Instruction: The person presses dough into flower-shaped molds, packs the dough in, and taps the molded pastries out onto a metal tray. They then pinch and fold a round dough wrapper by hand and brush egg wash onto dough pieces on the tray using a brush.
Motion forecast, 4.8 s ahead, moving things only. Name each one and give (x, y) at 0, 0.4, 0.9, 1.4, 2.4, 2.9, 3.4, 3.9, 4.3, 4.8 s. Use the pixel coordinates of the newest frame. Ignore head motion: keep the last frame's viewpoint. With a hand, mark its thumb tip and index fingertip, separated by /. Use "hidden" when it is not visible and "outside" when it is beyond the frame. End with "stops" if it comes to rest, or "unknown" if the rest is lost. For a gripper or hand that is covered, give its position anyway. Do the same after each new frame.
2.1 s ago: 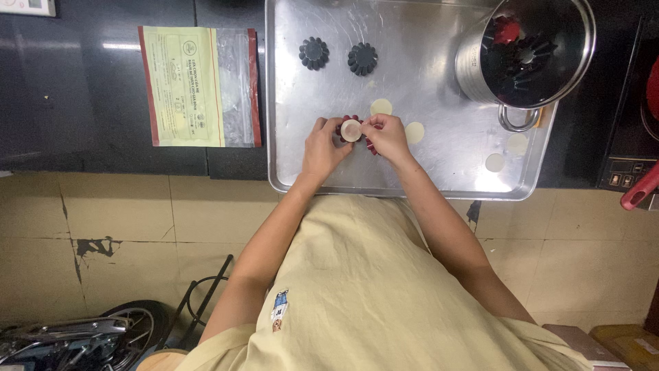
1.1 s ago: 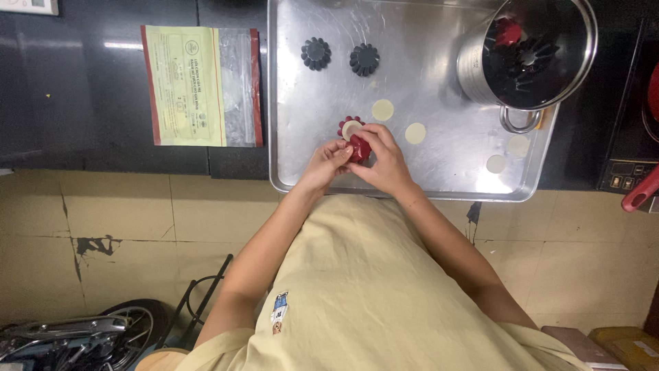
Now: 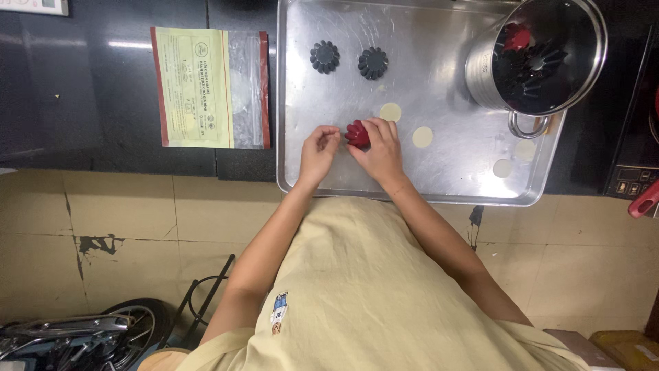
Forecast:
red flower-shaped mold: (358, 134) (356, 132) (372, 170) (373, 188) (347, 131) stops
round dough wrapper: (390, 112) (390, 112) (390, 112) (390, 112) (387, 112) (386, 113) (383, 113) (348, 134) stops
left hand: (343, 127)/(344, 123) (361, 141)/(347, 117) (372, 190)/(361, 173) (371, 209)/(360, 190) (354, 127)/(345, 115) (353, 123)/(350, 116) (351, 133)/(351, 125) (346, 133)/(348, 130) (349, 128)/(343, 130) (351, 128)/(344, 127)
right hand: (345, 144)/(358, 115) (355, 139)/(357, 116) (371, 183)/(380, 173) (379, 197)/(382, 190) (386, 110)/(394, 103) (385, 110)/(389, 105) (382, 109)/(384, 107) (346, 127)/(349, 127) (348, 123)/(352, 125) (347, 121)/(349, 123)

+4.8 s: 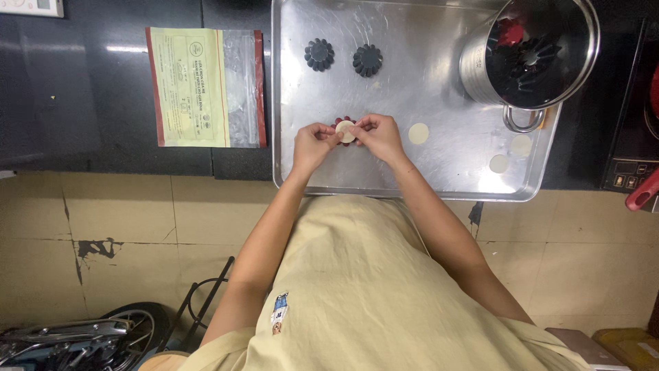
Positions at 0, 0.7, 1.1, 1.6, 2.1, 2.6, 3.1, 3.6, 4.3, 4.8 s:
red flower-shaped mold: (345, 130) (346, 130) (346, 131) (345, 129) (349, 130) (351, 131) (358, 125) stops
round dough wrapper: (346, 131) (346, 130) (346, 130) (345, 129) (349, 130) (353, 134) (361, 126) stops
left hand: (348, 127)/(341, 126) (343, 124)/(339, 130) (341, 125)/(339, 129) (349, 125)/(337, 129) (336, 124)/(341, 122) (343, 126)/(345, 122) (349, 116)/(358, 119) stops
right hand: (343, 120)/(345, 121) (343, 115)/(346, 120) (343, 116)/(346, 120) (340, 120)/(345, 120) (343, 147)/(353, 108) (336, 141)/(351, 109) (351, 122)/(356, 100) stops

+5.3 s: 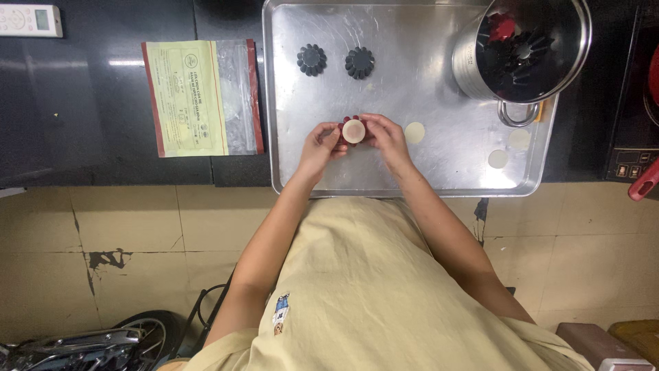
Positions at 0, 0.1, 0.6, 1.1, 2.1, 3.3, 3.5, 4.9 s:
red flower-shaped mold: (352, 130) (352, 131) (352, 133) (353, 133) (340, 132) (336, 133) (336, 133) hidden
red flower-shaped mold: (501, 28) (501, 28) (501, 28) (501, 28) (501, 28) (496, 22) (528, 16) (342, 131)
round dough wrapper: (353, 131) (353, 133) (354, 135) (354, 135) (341, 133) (337, 133) (337, 133) hidden
left hand: (343, 121)/(347, 118) (345, 121)/(348, 117) (346, 123)/(348, 120) (346, 124)/(349, 121) (329, 122)/(329, 120) (302, 126)/(307, 123) (294, 127)/(299, 122) (343, 134)/(328, 122)
right hand: (360, 113)/(352, 104) (353, 120)/(351, 104) (341, 127)/(347, 108) (342, 128)/(348, 109) (362, 121)/(362, 109) (480, 32)/(509, 1) (510, 25)/outside (342, 142)/(352, 126)

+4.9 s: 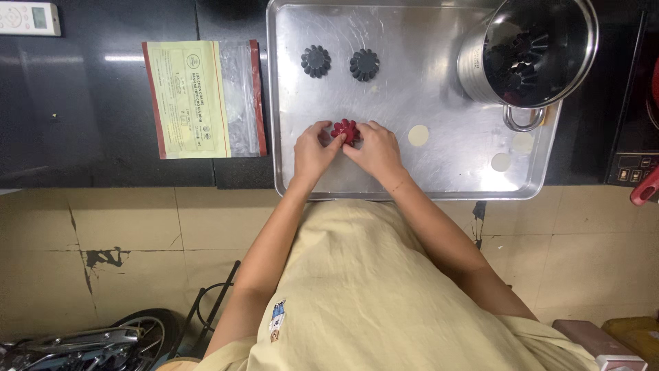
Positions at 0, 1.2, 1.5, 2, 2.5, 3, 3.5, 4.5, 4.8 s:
red flower-shaped mold: hidden hidden (370, 156) (366, 187) (373, 189) (376, 189) hidden hidden hidden
red flower-shaped mold: hidden hidden hidden hidden hidden hidden (425, 181) (400, 186) (391, 188)
red flower-shaped mold: (345, 132) (366, 188) (370, 178) (349, 187) (358, 187) (360, 186) (364, 181) (384, 190) (379, 191)
left hand: (345, 135)/(330, 123) (365, 204)/(354, 184) (365, 206)/(359, 135) (345, 203)/(370, 155) (359, 199)/(369, 156) (361, 197)/(371, 156) (342, 190)/(370, 151) (390, 224)/(388, 163) (382, 221)/(381, 162)
right hand: (344, 143)/(354, 127) (369, 199)/(378, 188) (367, 180)/(375, 171) (374, 222)/(377, 163) (373, 213)/(365, 170) (377, 211)/(372, 168) (426, 215)/(430, 147) (392, 210)/(402, 162) (387, 219)/(395, 161)

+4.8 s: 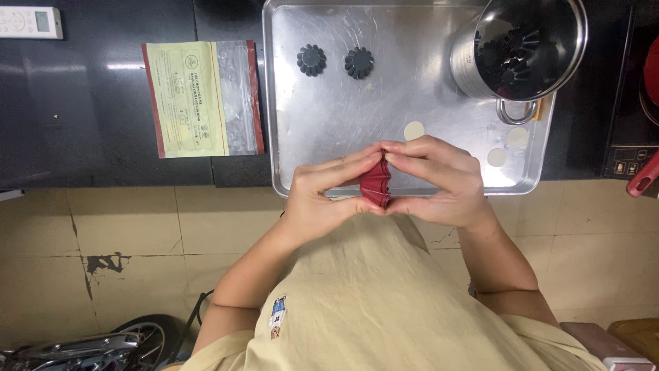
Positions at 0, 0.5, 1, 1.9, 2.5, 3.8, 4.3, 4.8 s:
red flower-shaped mold: (374, 181) (355, 142) (339, 138) (390, 87) stops
round dough wrapper: (414, 130) (414, 130) (414, 130) (414, 130) (414, 130) (399, 133) (382, 131) (386, 132)
black-handled pastry brush: hidden hidden outside outside (481, 136) (507, 181) (473, 168) (456, 162)
left hand: (378, 214)/(376, 155) (350, 138)/(354, 126) (340, 151)/(335, 136) (354, 142)/(352, 131) (368, 140)/(367, 133) (386, 132)/(390, 126) (364, 129)/(364, 122) (372, 130)/(367, 120)
right hand: (383, 212)/(389, 153) (354, 156)/(356, 139) (334, 150)/(335, 116) outside (497, 149)/(493, 148) (509, 190)/(504, 186) (478, 178)/(471, 173) (454, 172)/(450, 167)

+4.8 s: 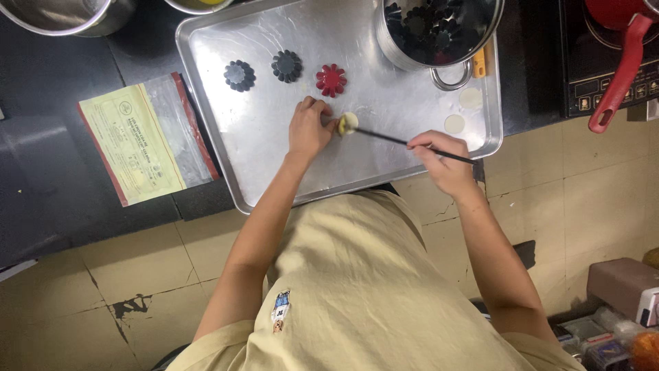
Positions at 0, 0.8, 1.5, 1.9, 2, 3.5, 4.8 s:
red flower-shaped mold: (331, 79) (331, 79) (331, 79) (330, 99) (330, 105) stops
round dough wrapper: (349, 123) (351, 122) (357, 125) (314, 135) (321, 134) (335, 107) (332, 109)
black-handled pastry brush: (406, 143) (419, 86) outside stops
left hand: (336, 124)/(328, 115) (344, 123)/(341, 115) (354, 121)/(351, 118) (314, 129)/(316, 125) (319, 128)/(321, 125) (331, 99)/(329, 92) (333, 101)/(324, 97)
right hand: (420, 149)/(416, 145) (457, 94)/(448, 91) (317, 60)/(315, 24) (328, 117)/(325, 79) (331, 123)/(328, 84) (336, 98)/(337, 100) outside

